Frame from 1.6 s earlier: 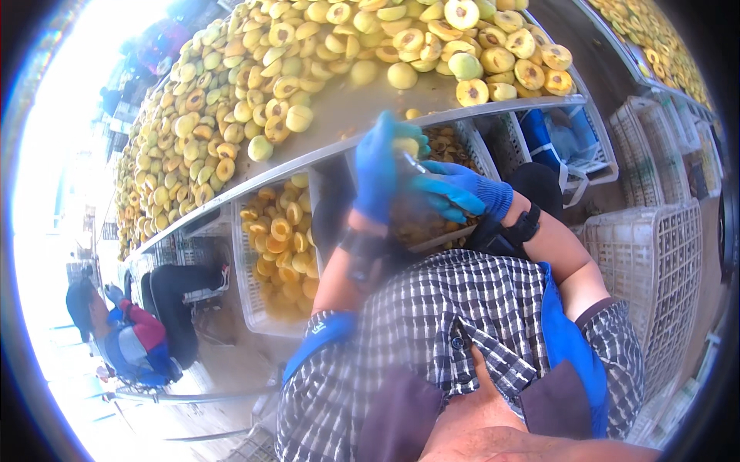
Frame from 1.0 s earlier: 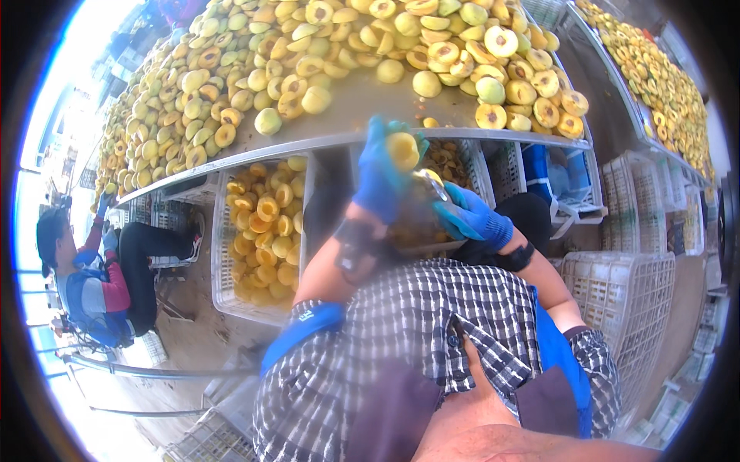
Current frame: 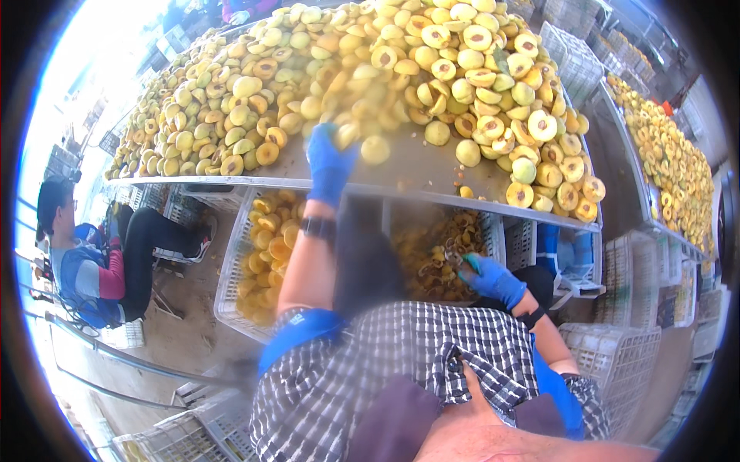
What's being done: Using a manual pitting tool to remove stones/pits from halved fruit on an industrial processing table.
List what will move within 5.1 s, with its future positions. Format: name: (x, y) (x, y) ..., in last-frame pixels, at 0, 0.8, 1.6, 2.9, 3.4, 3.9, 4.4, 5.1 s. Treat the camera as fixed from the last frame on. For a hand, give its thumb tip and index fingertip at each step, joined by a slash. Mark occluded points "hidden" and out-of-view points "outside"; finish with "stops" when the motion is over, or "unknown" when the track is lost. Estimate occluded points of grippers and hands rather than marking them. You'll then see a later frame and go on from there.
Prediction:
metal pitting tool with teal handle: (465, 262) (455, 209) (456, 220) (449, 266) (454, 267) (446, 267) (453, 249) (469, 220)
yellow peach half: (345, 136) (444, 186) hidden hidden hidden hidden hidden hidden
yellow peach half: hidden hidden hidden hidden hidden hidden (394, 147) (422, 187)
left hand: (362, 139)/(343, 123) (448, 174)/(443, 159) (459, 184)/(459, 183) (304, 186)/(298, 177) (378, 147)/(367, 144) (368, 115)/(362, 100) (378, 125)/(393, 124) (435, 189)/(430, 165)
right hand: (464, 271)/(462, 259) (442, 223)/(448, 213) (453, 230)/(447, 213) (453, 280)/(447, 262) (453, 278)/(449, 262) (448, 278)/(442, 260) (458, 261)/(446, 240) (470, 232)/(472, 228)

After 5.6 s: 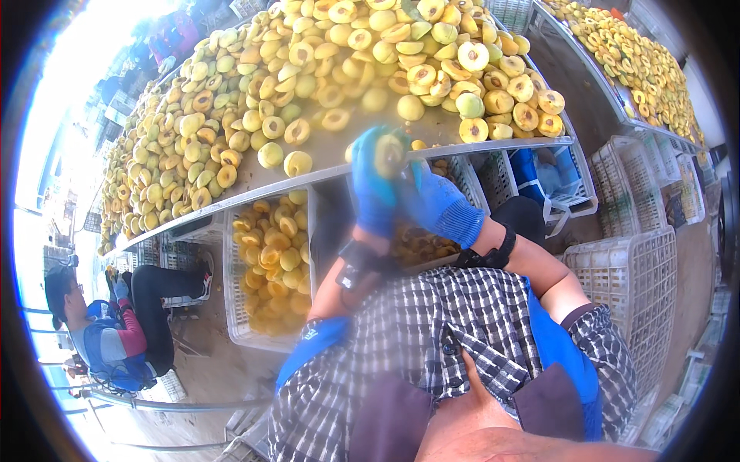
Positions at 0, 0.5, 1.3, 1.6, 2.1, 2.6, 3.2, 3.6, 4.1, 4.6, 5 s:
metal pitting tool with teal handle: (410, 171) (424, 165) (426, 149) (428, 163) (411, 176) (406, 180) (400, 176) (410, 184) (409, 191) (410, 195) (414, 196)
yellow peach half: (388, 154) (397, 154) (400, 160) (390, 160) (395, 160) (392, 163) (393, 160) (400, 170) (403, 175) (407, 178) (410, 181)
left hand: (397, 149)/(385, 128) (380, 143)/(387, 123) (383, 148)/(393, 126) (368, 142)/(389, 132) (396, 149)/(390, 136) (389, 149)/(386, 138) (390, 152)/(385, 141) (409, 160)/(406, 150) (389, 153)/(400, 158) (405, 157)/(410, 165) (406, 155)/(417, 170)
right hand: (400, 189)/(405, 169) (419, 179)/(417, 160) (414, 162)/(416, 142) (425, 181)/(426, 162) (410, 195)/(401, 178) (405, 200)/(395, 183) (408, 200)/(395, 178) (417, 200)/(403, 195) (415, 201)/(405, 208) (410, 209)/(404, 213) (412, 202)/(413, 215)

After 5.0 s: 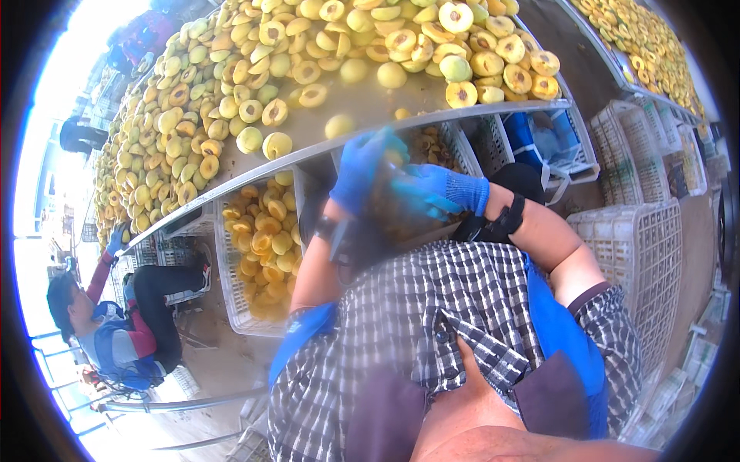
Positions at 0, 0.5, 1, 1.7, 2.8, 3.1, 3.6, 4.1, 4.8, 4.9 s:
metal pitting tool with teal handle: (400, 171) (396, 170) (391, 165) (424, 180) (428, 168) (427, 156) (412, 153) (406, 151) (409, 160) (407, 165)
yellow peach half: (394, 156) (386, 150) (387, 145) (309, 167) hidden hidden hidden hidden hidden hidden
yellow peach half: (340, 127) (340, 127) (340, 127) (340, 127) (338, 122) (361, 130) (369, 138) (380, 139) (380, 144) (383, 146)
left hand: (387, 128)/(402, 144) (361, 115)/(392, 123) (356, 118)/(386, 126) (297, 149)/(300, 141) (304, 112)/(328, 92) (342, 118)/(351, 101) (380, 135)/(370, 108) (378, 127)/(370, 105) (365, 120)/(374, 112) (357, 119)/(390, 127)
right hand: (398, 178)/(400, 192) (393, 187)/(387, 177) (397, 175)/(388, 187) (431, 195)/(420, 183) (431, 182)/(421, 164) (427, 167)/(425, 152) (421, 177)/(416, 149) (410, 172)/(413, 152) (413, 178)/(406, 149) (413, 181)/(404, 156)

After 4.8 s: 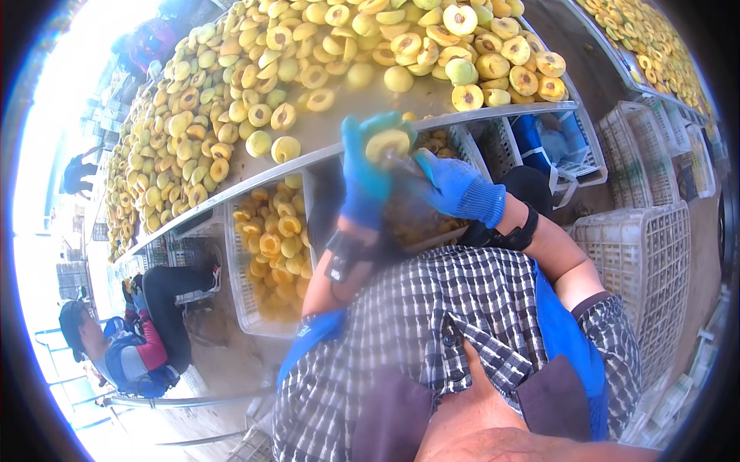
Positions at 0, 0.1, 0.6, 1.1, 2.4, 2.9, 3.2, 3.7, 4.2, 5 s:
metal pitting tool with teal handle: (416, 163) (414, 167) (411, 177) (432, 193) (391, 139) (399, 155) (407, 154) (401, 172) (440, 189) (436, 196)
yellow peach half: (320, 99) (320, 99) (320, 99) (320, 99) (355, 136) (369, 147) (376, 144) (389, 152) hidden hidden
left hand: (372, 123)/(381, 115) (364, 123)/(397, 130) (353, 118)/(379, 118) (256, 188)/(234, 179) (363, 125)/(336, 108) (369, 130)/(369, 112) (371, 120)/(387, 116) (371, 120)/(395, 130) (321, 153)/(315, 144) (304, 108)/(295, 100)
right hand: (420, 180)/(413, 151) (421, 183)/(411, 159) (417, 185)/(403, 187) (446, 203)/(423, 186) (392, 155)/(391, 139) (404, 171)/(400, 146) (411, 171)/(395, 155) (401, 178)/(393, 177) (442, 199)/(434, 191) (443, 213)/(431, 194)

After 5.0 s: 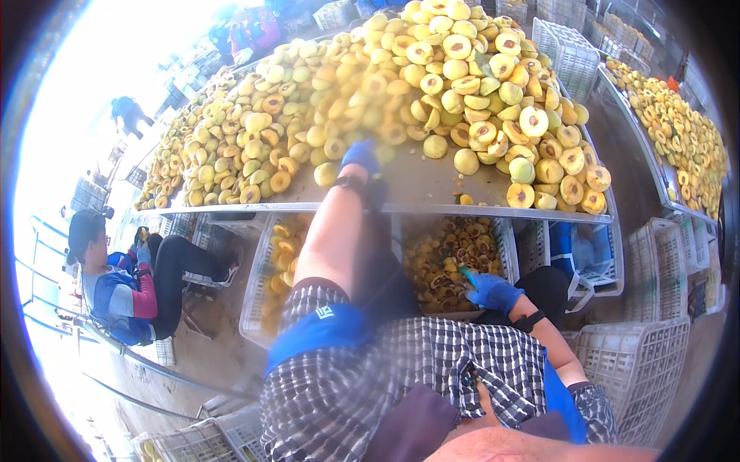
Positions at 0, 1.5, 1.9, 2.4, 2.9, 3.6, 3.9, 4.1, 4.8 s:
metal pitting tool with teal handle: (467, 274) (476, 229) (458, 231) (451, 235) (455, 234) (446, 254) (479, 249) (473, 262) (459, 270)
yellow peach half: hidden (438, 211) (449, 215) (447, 219) (449, 218) (458, 221) (424, 224) hidden hidden
greenish-yellow peach half: (385, 154) (385, 154) (385, 154) (385, 154) (385, 154) (385, 154) (385, 154) (385, 154) (401, 168)
left hand: (375, 156)/(369, 146) (444, 208)/(436, 186) (456, 209)/(445, 189) (445, 211)/(442, 194) (453, 212)/(455, 197) (454, 193)/(464, 196) (423, 206)/(423, 200) (337, 213)/(324, 201) (399, 150)/(395, 132)
right hand: (469, 290)/(464, 271) (472, 241)/(465, 236) (454, 245)/(461, 224) (448, 252)/(456, 235) (457, 248)/(450, 232) (460, 245)/(443, 254) (483, 256)/(472, 267) (472, 268)/(473, 277) (459, 274)/(463, 280)

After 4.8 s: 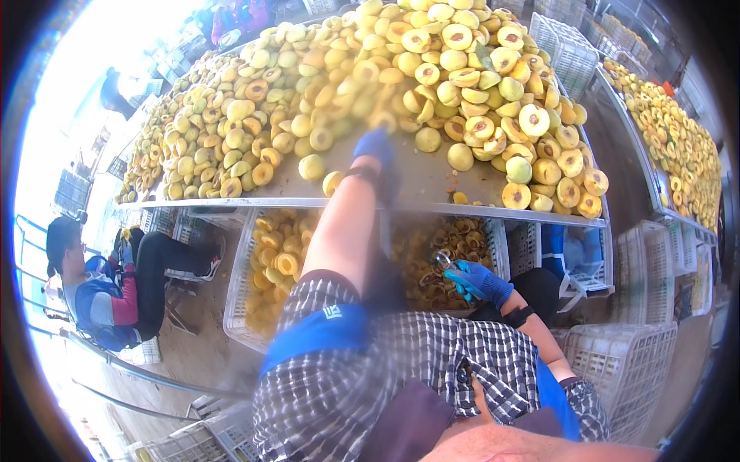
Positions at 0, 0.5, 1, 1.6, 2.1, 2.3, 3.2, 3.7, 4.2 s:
metal pitting tool with teal handle: (450, 266) (461, 217) (449, 223) (469, 251) (449, 263) (446, 264) (463, 210) (458, 221) (453, 222)
greenish-yellow peach half: (396, 160) (411, 175) (436, 207) (393, 197) hidden hidden hidden hidden hidden
yellow peach half: (428, 140) (428, 140) (428, 140) (428, 140) hidden hidden (440, 202) (432, 201) (443, 206)
left hand: (390, 141)/(386, 122) (406, 160)/(413, 150) (434, 183)/(444, 181) (396, 192)/(388, 186) (442, 147)/(436, 125) (444, 143)/(433, 130) (445, 193)/(441, 175) (416, 176)/(439, 179) (438, 191)/(441, 179)
right hand: (450, 269)/(453, 276) (455, 234)/(459, 230) (452, 234)/(455, 221) (462, 258)/(465, 260) (449, 275)/(446, 259) (445, 273)/(448, 268) (451, 220)/(456, 209) (453, 236)/(452, 224) (450, 235)/(456, 219)

